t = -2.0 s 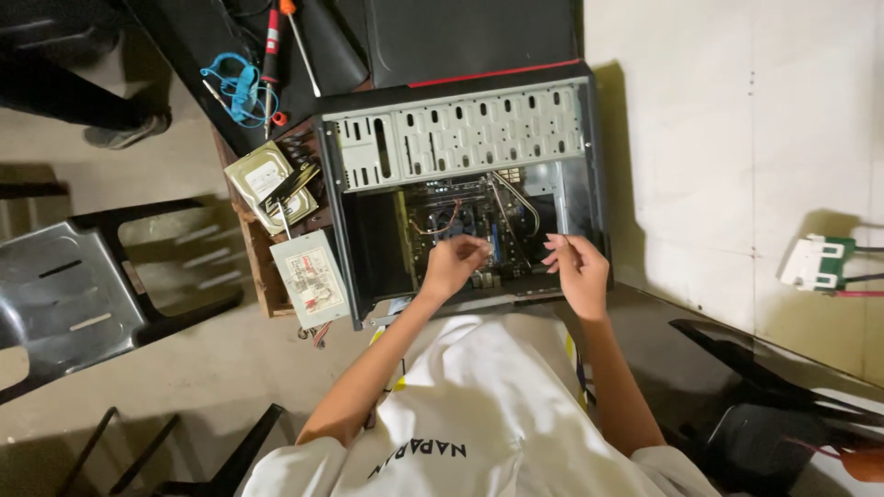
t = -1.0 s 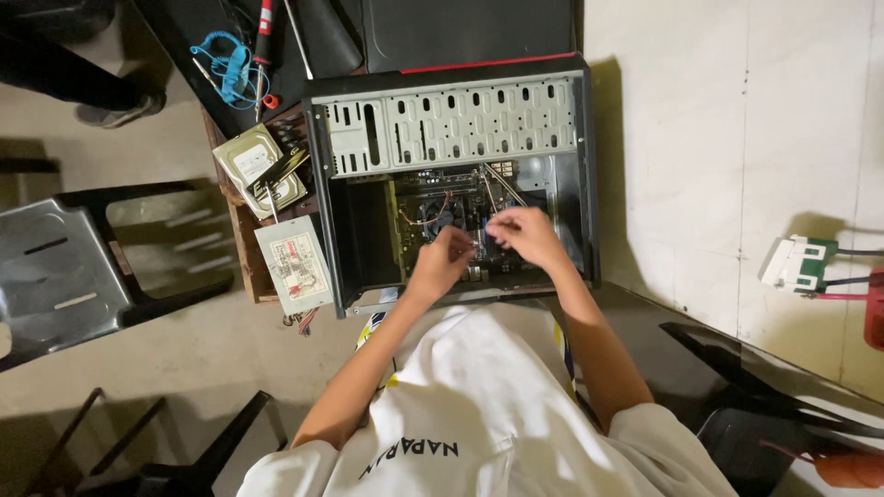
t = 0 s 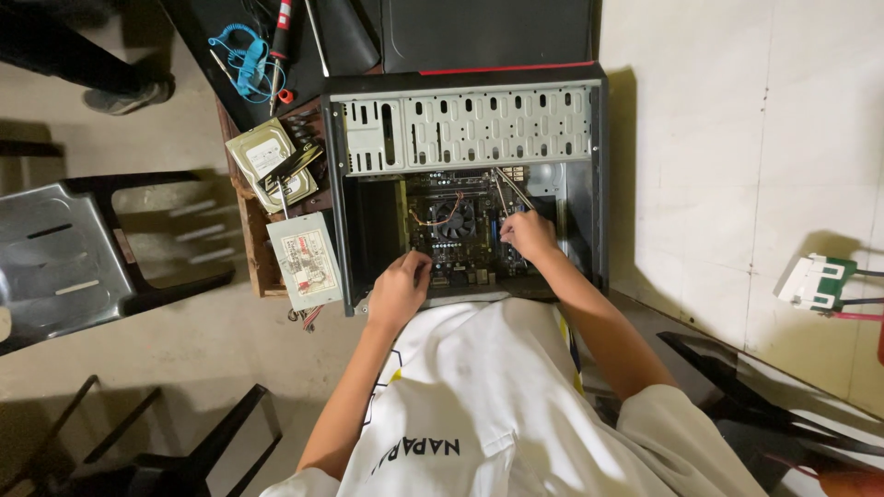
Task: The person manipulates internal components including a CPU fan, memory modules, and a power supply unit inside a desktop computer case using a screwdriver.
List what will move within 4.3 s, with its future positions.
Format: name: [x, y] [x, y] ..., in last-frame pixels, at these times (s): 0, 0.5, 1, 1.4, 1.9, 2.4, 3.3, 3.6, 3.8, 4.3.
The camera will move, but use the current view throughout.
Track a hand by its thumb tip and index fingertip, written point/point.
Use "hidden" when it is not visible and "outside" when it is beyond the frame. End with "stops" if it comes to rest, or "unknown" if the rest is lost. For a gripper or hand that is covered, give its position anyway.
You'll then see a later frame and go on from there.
screwdriver with black and orange handle: [286, 210] [286, 210] [286, 210] [286, 210] [286, 210] [286, 210] [314, 220] [300, 208] [247, 170] [399, 150]
left hand: [427, 269]/[427, 265] [428, 270]/[427, 266] [428, 270]/[428, 265] [427, 269]/[427, 266] [431, 269]/[431, 265] [260, 178]/[255, 177] [330, 183]/[321, 179] [307, 176]/[306, 170] [243, 141]/[247, 138] [343, 110]/[353, 97]
right hand: [501, 239]/[499, 236] [500, 237]/[501, 238] [500, 239]/[504, 235] [497, 242]/[501, 236] [501, 239]/[502, 234] [508, 232]/[509, 230] [492, 230]/[493, 231] [497, 229]/[497, 231] [492, 223]/[491, 227] [422, 199]/[440, 140]

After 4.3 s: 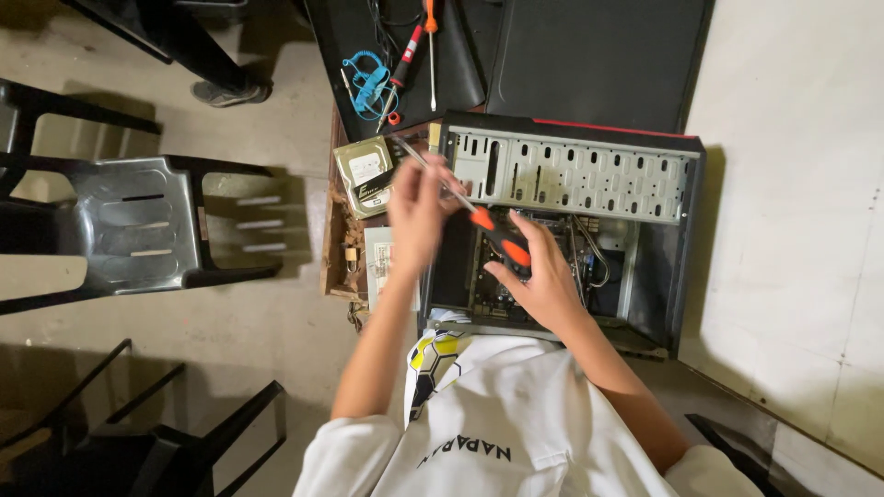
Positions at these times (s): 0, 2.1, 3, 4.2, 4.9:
screwdriver with black and orange handle: [477, 214] [612, 179] stops
black and gold memory module: [368, 206] [368, 206] [398, 188] [394, 240] [493, 261]
bundle of thin case wires: [588, 254] [588, 254] [607, 250] [614, 277] [614, 277]
left hand: [430, 168]/[441, 158] [350, 212]/[360, 218] [385, 206]/[381, 188] [403, 260]/[391, 251] [476, 272]/[476, 261]
right hand: [486, 261]/[513, 209] outside/[812, 434] [586, 282]/[581, 255] [495, 252]/[490, 240] [554, 247]/[546, 229]

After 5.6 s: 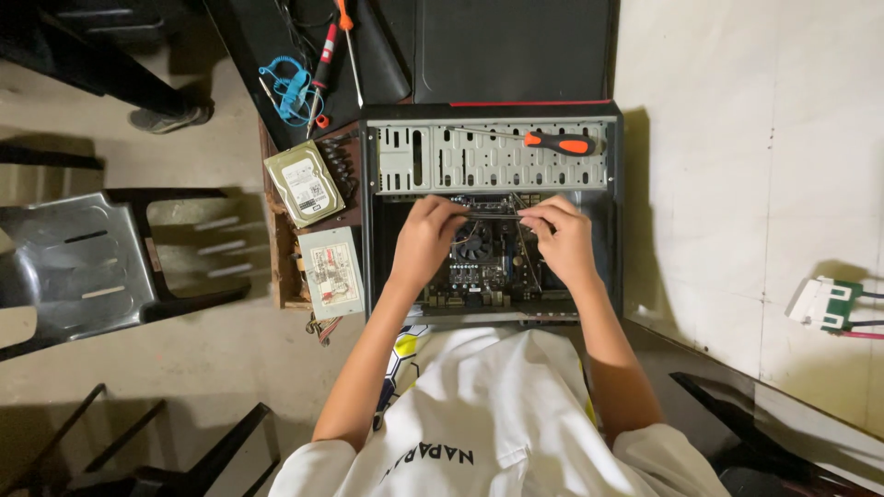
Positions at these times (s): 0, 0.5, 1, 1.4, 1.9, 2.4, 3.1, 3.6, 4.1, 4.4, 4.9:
black and gold memory module: [492, 215] [477, 210] [465, 210] stops
left hand: [463, 220]/[466, 213] [443, 210]/[445, 205] [429, 217]/[432, 208] [425, 228]/[434, 216] [426, 229]/[438, 220] [421, 241]/[436, 220] [420, 244]/[436, 224] [421, 237]/[437, 224] stops
right hand: [522, 216]/[520, 214] [507, 206]/[505, 207] [498, 208]/[496, 207] [493, 213]/[491, 214] [498, 212]/[494, 212] [494, 214]/[493, 215] [499, 215]/[493, 213] [523, 221]/[500, 205] [517, 223]/[500, 203] stops

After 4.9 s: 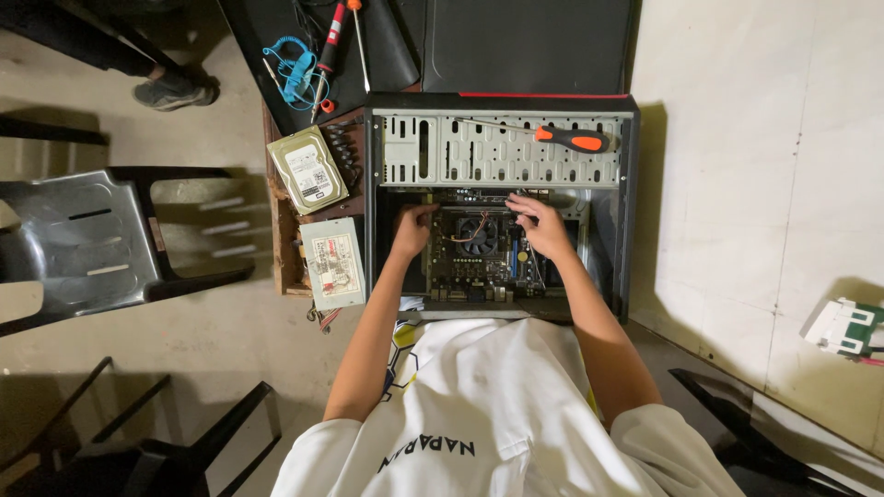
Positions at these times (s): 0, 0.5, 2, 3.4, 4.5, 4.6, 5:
bundle of thin case wires: hidden hidden hidden [520, 222] [526, 254] stops
left hand: [424, 223]/[440, 211] [439, 207]/[439, 201] [439, 206]/[441, 204] [439, 203]/[440, 200] [449, 206]/[435, 218] stops
right hand: [521, 217]/[510, 193] [520, 217]/[509, 192] [505, 207]/[501, 205] [525, 192]/[520, 190] [501, 204]/[525, 210] stops

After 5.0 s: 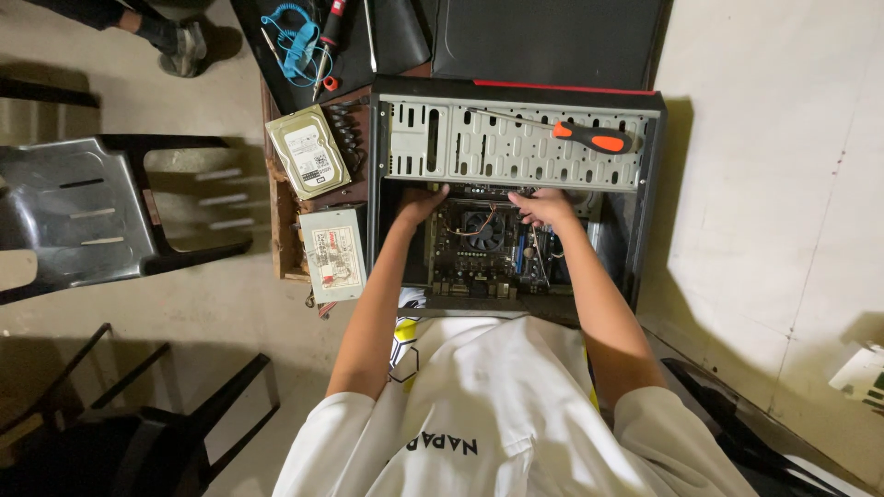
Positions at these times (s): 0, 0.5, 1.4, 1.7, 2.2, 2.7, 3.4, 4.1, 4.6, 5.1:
black and gold memory module: [481, 199] [486, 195] [478, 190] [478, 193] [488, 214] [470, 216] [474, 203] [471, 173] [496, 189] [496, 189]
bundle of thin case wires: [537, 243] [537, 243] [537, 243] [537, 243] [537, 243] [537, 243] hidden hidden [536, 173] [538, 180]
left hand: [453, 188]/[443, 203] [461, 194]/[446, 210] [458, 188]/[445, 206] [459, 184]/[446, 198] [458, 183]/[446, 197] [439, 192]/[435, 198] [455, 177]/[440, 184] [461, 169]/[450, 181] [448, 162]/[440, 174] [372, 200]/[375, 203]
right hand: [507, 193]/[532, 198] [508, 201]/[530, 203] [506, 201]/[519, 216] [507, 201]/[521, 212] [518, 183]/[531, 202] [512, 191]/[530, 194] [509, 183]/[516, 193] [500, 176]/[521, 180] [519, 168]/[524, 184] [525, 212]/[533, 206]

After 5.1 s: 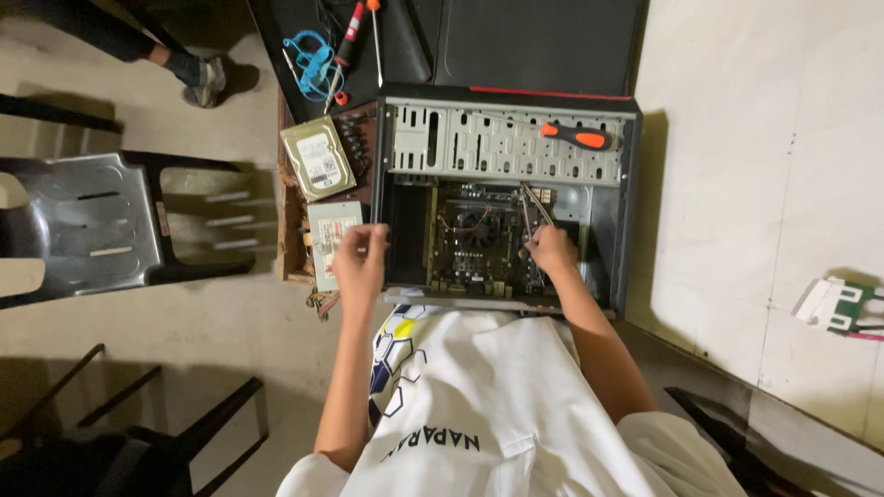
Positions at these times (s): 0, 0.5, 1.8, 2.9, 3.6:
grey power supply unit: [333, 243] [333, 243] [333, 243] [375, 242] [357, 256]
bundle of thin case wires: [535, 213] [540, 215] [560, 233] stops
left hand: [379, 228]/[381, 231] [339, 239]/[337, 234] [349, 190]/[319, 184] [387, 254]/[323, 216] [350, 264]/[281, 222]
right hand: [524, 246]/[531, 241] [534, 245]/[538, 242] [579, 284]/[582, 289] [577, 280]/[579, 286] [571, 275]/[572, 283]

